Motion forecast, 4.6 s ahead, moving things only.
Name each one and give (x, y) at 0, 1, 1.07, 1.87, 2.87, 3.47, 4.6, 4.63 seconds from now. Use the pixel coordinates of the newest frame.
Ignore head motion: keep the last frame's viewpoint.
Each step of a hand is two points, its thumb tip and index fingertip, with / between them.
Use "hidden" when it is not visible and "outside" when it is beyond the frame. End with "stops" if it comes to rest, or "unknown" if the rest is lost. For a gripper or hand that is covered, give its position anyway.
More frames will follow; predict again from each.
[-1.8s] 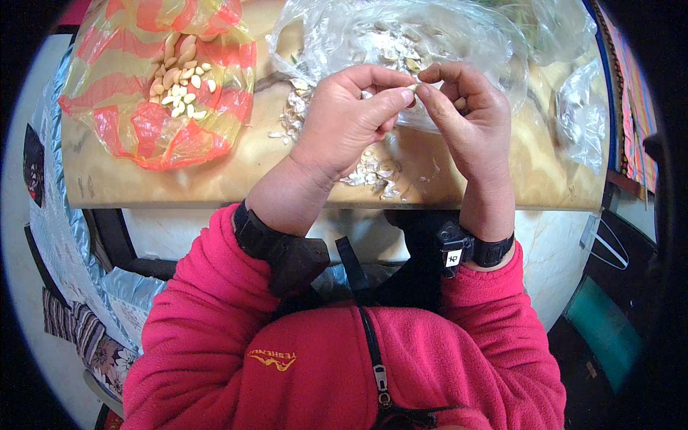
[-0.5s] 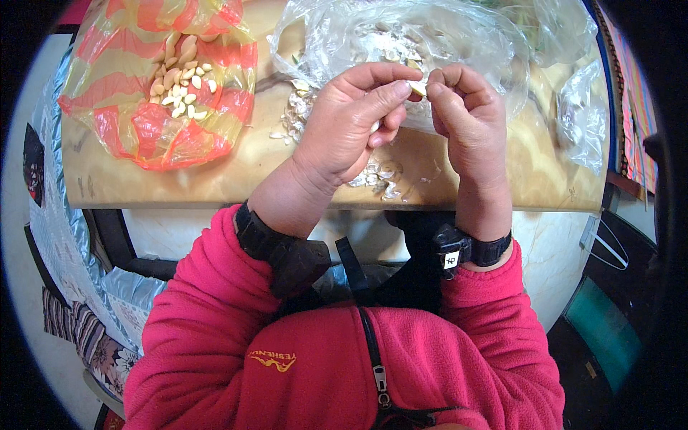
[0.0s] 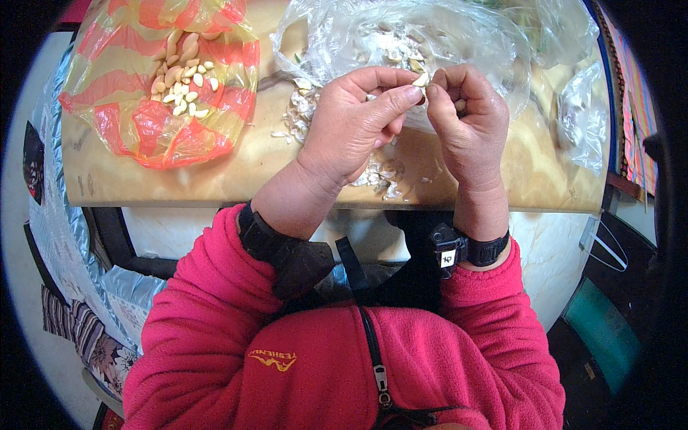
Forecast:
garlic clove: (421, 81) (396, 83) (395, 83) (419, 79) (419, 82) (424, 92) (432, 99) (432, 99)
handful of unpeeled garlic cloves: (372, 98) (369, 112) (370, 112) (374, 109) hidden (370, 95) (378, 102) (378, 102)
left hand: (414, 90)/(418, 83) (365, 58)/(402, 79) (355, 51)/(403, 70) (371, 57)/(404, 55) (402, 82)/(411, 74) (412, 93)/(415, 84) (420, 101)/(424, 89) (419, 100)/(423, 87)
right hand: (431, 88)/(433, 88) (446, 74)/(450, 65) (446, 74)/(450, 65) (420, 91)/(421, 72) (433, 92)/(429, 89) (432, 95)/(420, 95) (437, 104)/(433, 105) (436, 103)/(433, 104)

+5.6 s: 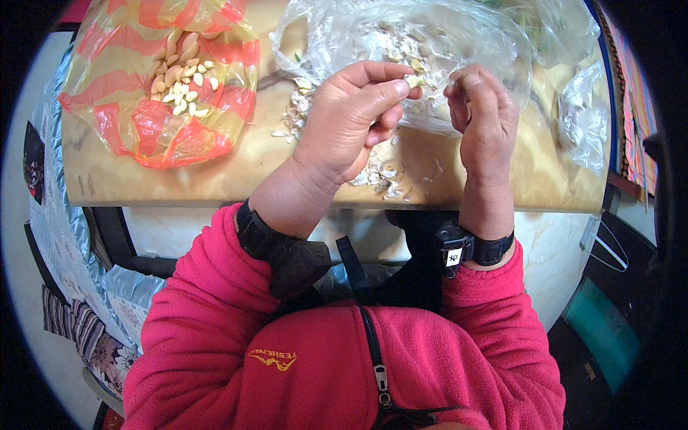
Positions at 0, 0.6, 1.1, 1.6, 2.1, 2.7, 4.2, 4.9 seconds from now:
handful of peeled garlic cloves: hidden (463, 108) hidden hidden hidden (458, 110) (455, 112) (482, 105)
left hand: (401, 83)/(410, 76) (409, 91)/(412, 83) (402, 87)/(413, 79) (402, 82)/(413, 90) (391, 77)/(406, 82) (393, 77)/(397, 80) (405, 88)/(416, 84) (403, 87)/(418, 76)
right hand: (461, 78)/(446, 82) (431, 93)/(430, 87) (432, 90)/(430, 90) (427, 96)/(423, 95) (457, 72)/(452, 73) (422, 93)/(427, 87) (427, 98)/(427, 95) (455, 85)/(456, 79)

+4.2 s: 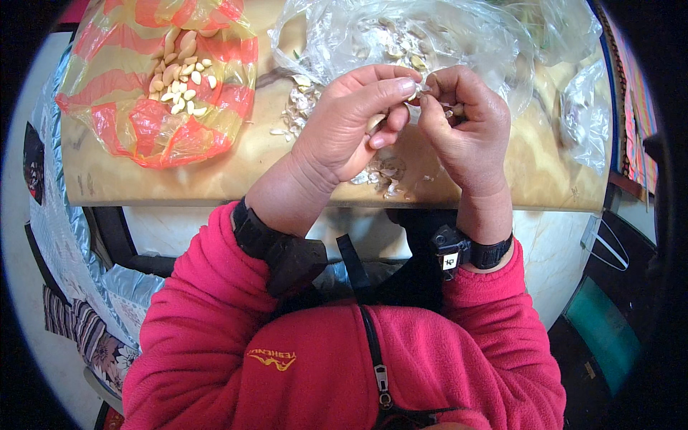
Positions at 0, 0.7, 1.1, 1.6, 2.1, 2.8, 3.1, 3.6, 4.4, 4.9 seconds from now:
handful of unpeeled garlic cloves: (375, 121) (373, 124) (372, 121) (378, 95) (375, 122) (370, 92) (381, 112) (369, 98) (335, 75) (344, 70)
handful of peeled garlic cloves: (457, 110) (484, 102) (464, 109) (476, 102) (487, 97) (455, 105) (434, 123) (443, 111) (454, 107) hidden
left hand: (405, 85)/(417, 82) (403, 84)/(419, 73) (401, 83)/(410, 68) (416, 95)/(423, 74) (403, 80)/(424, 64) (414, 91)/(418, 67) (432, 106)/(432, 89) (417, 91)/(412, 79) (377, 55)/(376, 64) (401, 54)/(417, 77)
right hand: (428, 96)/(429, 93) (457, 82)/(457, 76) (428, 93)/(433, 76) (440, 86)/(442, 85) (460, 70)/(465, 63) (486, 56)/(425, 51) (465, 55)/(401, 53) (471, 57)/(411, 51) (465, 64)/(416, 71) (389, 41)/(359, 38)

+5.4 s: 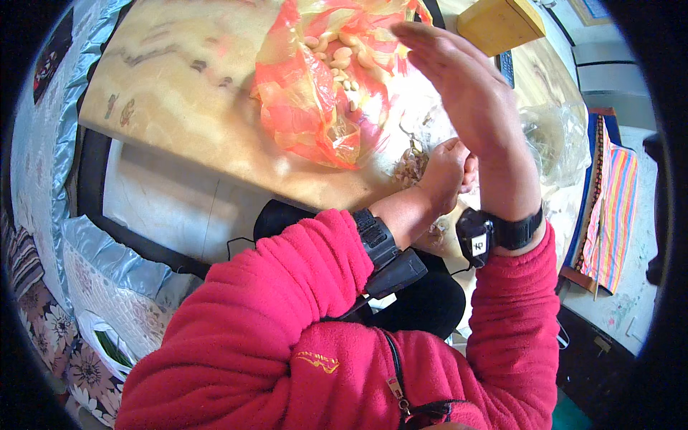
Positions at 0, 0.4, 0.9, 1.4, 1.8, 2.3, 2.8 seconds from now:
handful of unpeeled garlic cloves: (457, 154) (463, 154) (485, 171) hidden hidden hidden (471, 176)
garlic clove: hidden (465, 165) (488, 185) (488, 178) (488, 172) (489, 175) (493, 183)
left hand: (469, 136)/(470, 154) (435, 101)/(486, 115) (471, 122)/(506, 138) (495, 166)/(494, 170) (489, 163)/(489, 164) (491, 175)/(491, 169) (492, 182)/(495, 175)
right hand: (455, 50)/(417, 34) (504, 175)/(508, 162) (489, 193)/(499, 179) (494, 185)/(503, 168) (491, 181)/(494, 174) (492, 188)/(494, 184) (495, 189)/(498, 187)

